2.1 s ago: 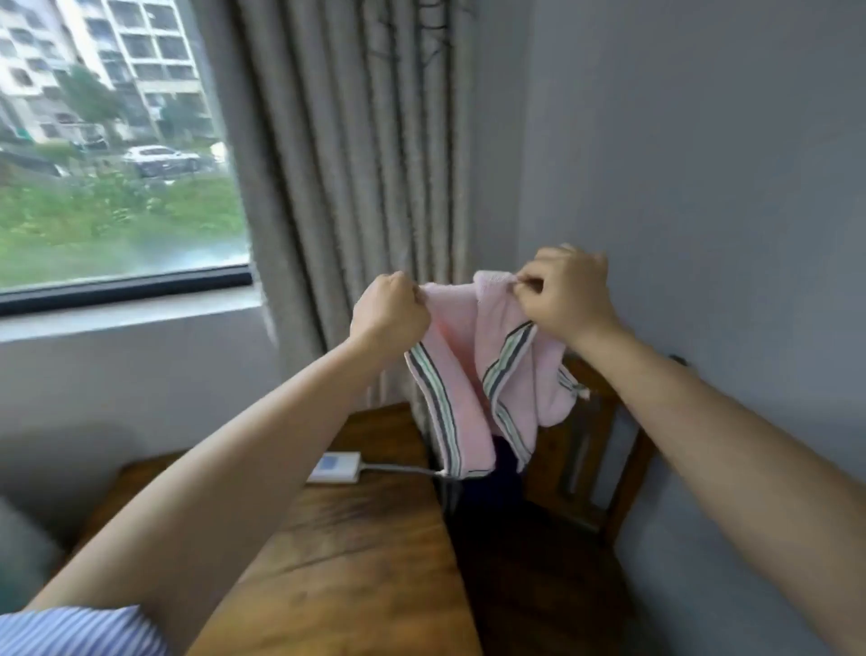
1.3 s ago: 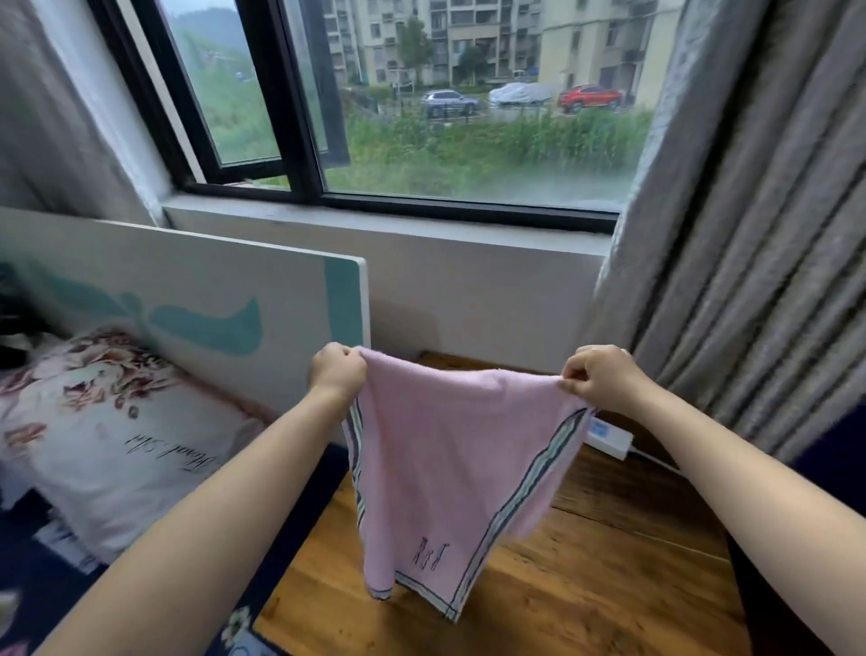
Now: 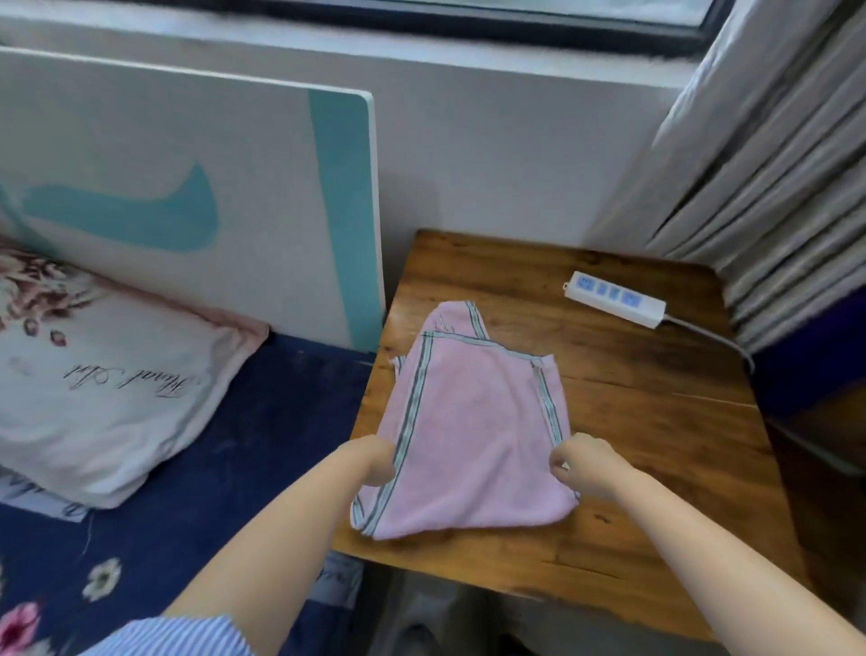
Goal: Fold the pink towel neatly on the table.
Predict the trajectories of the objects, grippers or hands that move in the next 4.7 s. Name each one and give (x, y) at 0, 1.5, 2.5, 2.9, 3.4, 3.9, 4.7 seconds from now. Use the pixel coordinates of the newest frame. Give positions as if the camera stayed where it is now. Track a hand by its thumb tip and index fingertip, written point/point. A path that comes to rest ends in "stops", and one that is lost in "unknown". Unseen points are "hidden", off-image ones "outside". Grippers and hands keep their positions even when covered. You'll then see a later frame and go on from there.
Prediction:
pink towel with striped border: (467, 436) (468, 428) (443, 402) (443, 398) (459, 413) (454, 411) (456, 432)
left hand: (387, 463)/(378, 465) (422, 333)/(419, 345) (360, 372)/(367, 378) (381, 357)/(384, 357) (414, 363)/(419, 368) (397, 357)/(403, 358) (423, 356)/(421, 359)
right hand: (554, 462)/(554, 472) (522, 363)/(537, 362) (466, 309)/(455, 304) (487, 320)/(479, 320) (501, 355)/(503, 338) (507, 347)/(503, 347) (544, 397)/(548, 396)

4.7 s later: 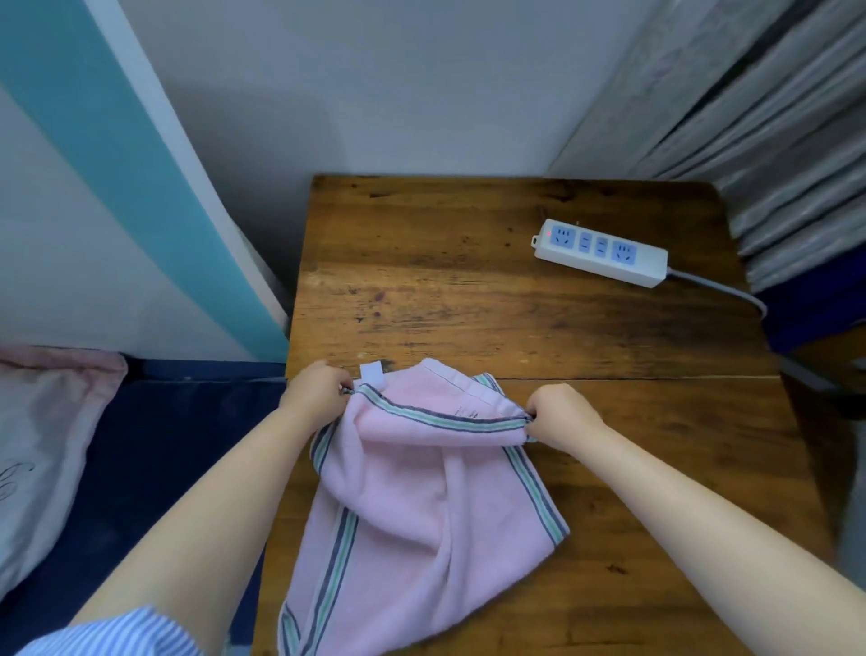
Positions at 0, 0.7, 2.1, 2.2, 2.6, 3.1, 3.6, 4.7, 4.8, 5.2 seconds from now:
pink towel with striped border: (417, 500) (424, 479) (470, 229) (465, 180) (461, 307) (445, 440) (444, 454) (447, 443) stops
left hand: (352, 387)/(351, 386) (280, 358)/(290, 365) outside outside (241, 344)/(268, 334) (289, 563)/(283, 575) (279, 613)/(296, 595) (379, 343)/(358, 309) (388, 339)/(353, 313) (356, 334)/(346, 308)
right hand: (528, 423)/(537, 433) (563, 349)/(555, 345) (826, 31)/(779, 14) (845, 11)/outside (699, 384)/(683, 377) (605, 564)/(610, 589) (601, 583)/(577, 559) (514, 349)/(537, 314) (528, 343)/(544, 311) (534, 336)/(537, 311)

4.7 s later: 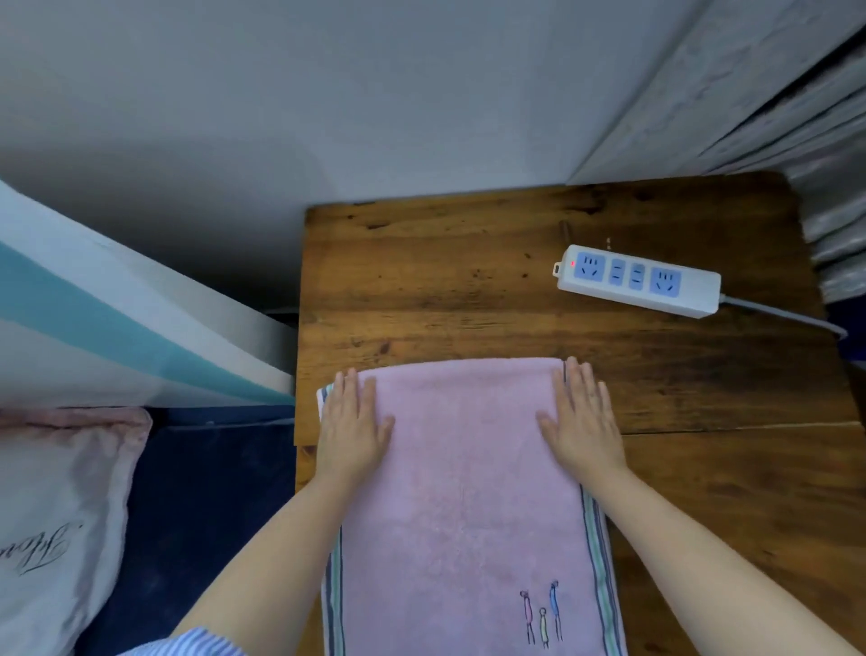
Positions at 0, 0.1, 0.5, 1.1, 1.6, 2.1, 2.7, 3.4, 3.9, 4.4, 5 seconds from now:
pink towel with striped border: (467, 514) (467, 514) (464, 511) (464, 568) (469, 613) (471, 623) (469, 615) (469, 615) (484, 603) (541, 611) (508, 627)
left hand: (386, 406)/(362, 366) (395, 406)/(358, 368) (362, 397)/(350, 364) (293, 469)/(301, 462) outside outside (377, 650)/(377, 605) (349, 564)/(329, 518) (549, 534)/(541, 504) (602, 511)/(626, 516) (421, 582)/(447, 623)
right hand: (535, 407)/(562, 361) (550, 406)/(569, 357) (558, 390)/(562, 354) (625, 443)/(613, 445) outside outside outside/(534, 629) (613, 591)/(645, 548) outside (707, 650)/(695, 609) outside

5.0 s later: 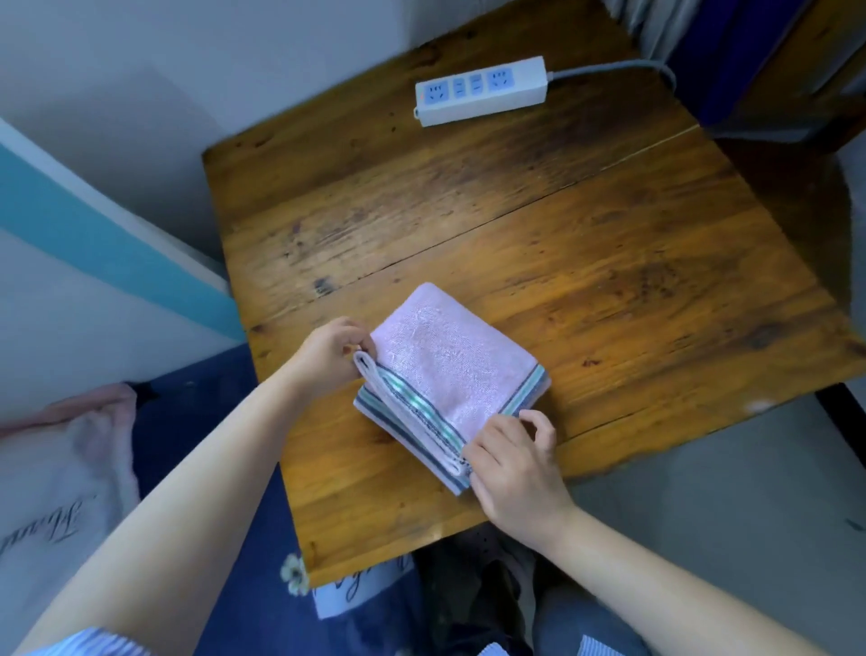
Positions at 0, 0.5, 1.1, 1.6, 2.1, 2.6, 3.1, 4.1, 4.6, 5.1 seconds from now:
pink towel with striped border: (449, 379) (442, 389) (440, 397) (460, 403) (454, 459) outside outside hidden outside outside
left hand: (362, 367)/(376, 364) (336, 398)/(353, 385) (382, 393)/(351, 366) (385, 396)/(365, 416) (366, 463)/(366, 445) outside outside unknown
right hand: (484, 459)/(475, 468) (488, 461)/(477, 463) (410, 339)/(407, 304) (417, 339)/(421, 328) (449, 415)/(402, 387) outside outside unknown

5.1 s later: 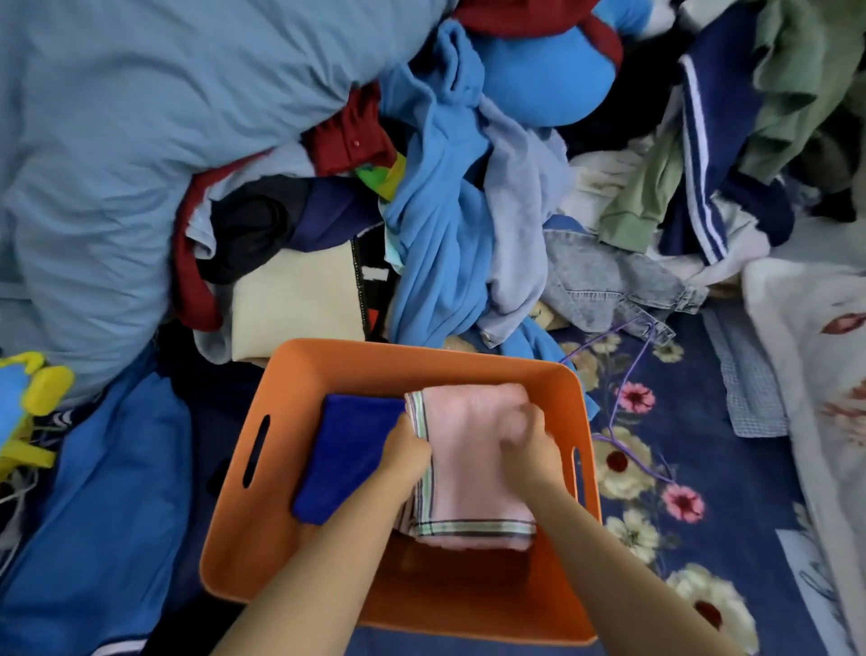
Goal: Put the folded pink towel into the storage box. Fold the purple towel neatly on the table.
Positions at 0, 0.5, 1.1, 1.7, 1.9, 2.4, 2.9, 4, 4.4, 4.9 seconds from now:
pink towel with striped border: (471, 463) (479, 465) (490, 480) (490, 480) (490, 480) (490, 480) hidden hidden hidden hidden
left hand: (425, 440)/(417, 410) (432, 453)/(437, 406) (409, 424)/(420, 408) (823, 387)/(713, 310) unknown
right hand: (510, 434)/(526, 399) (509, 460)/(512, 419) (497, 455)/(493, 428) outside unknown

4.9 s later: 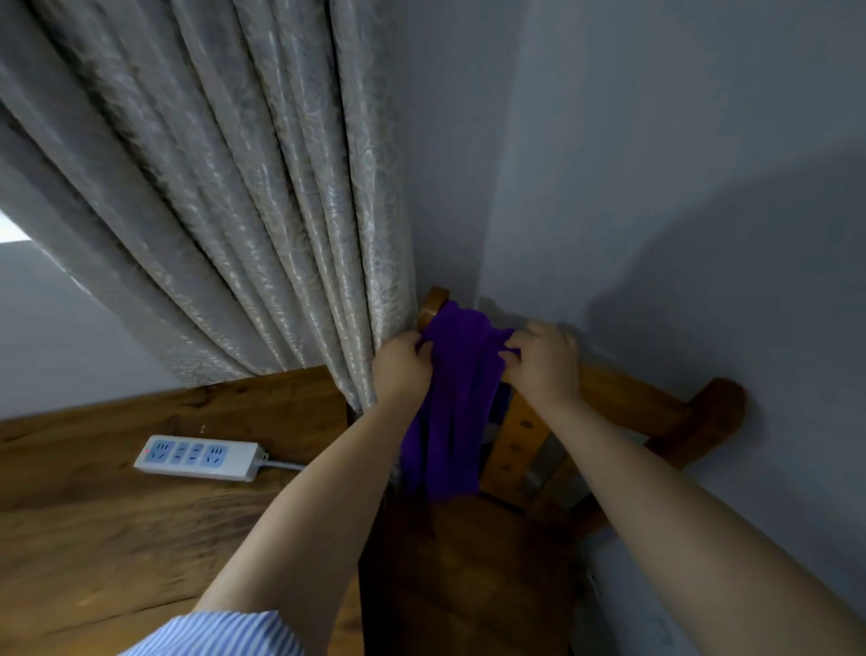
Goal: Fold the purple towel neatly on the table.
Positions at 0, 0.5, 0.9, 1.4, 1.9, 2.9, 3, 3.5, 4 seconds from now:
purple towel: (455, 399) (415, 448) outside outside outside outside outside outside outside
left hand: (422, 339)/(426, 357) (313, 437)/(314, 440) outside unknown
right hand: (507, 343)/(507, 346) (460, 384)/(465, 381) outside outside outside outside (43, 653)/(53, 655) outside outside

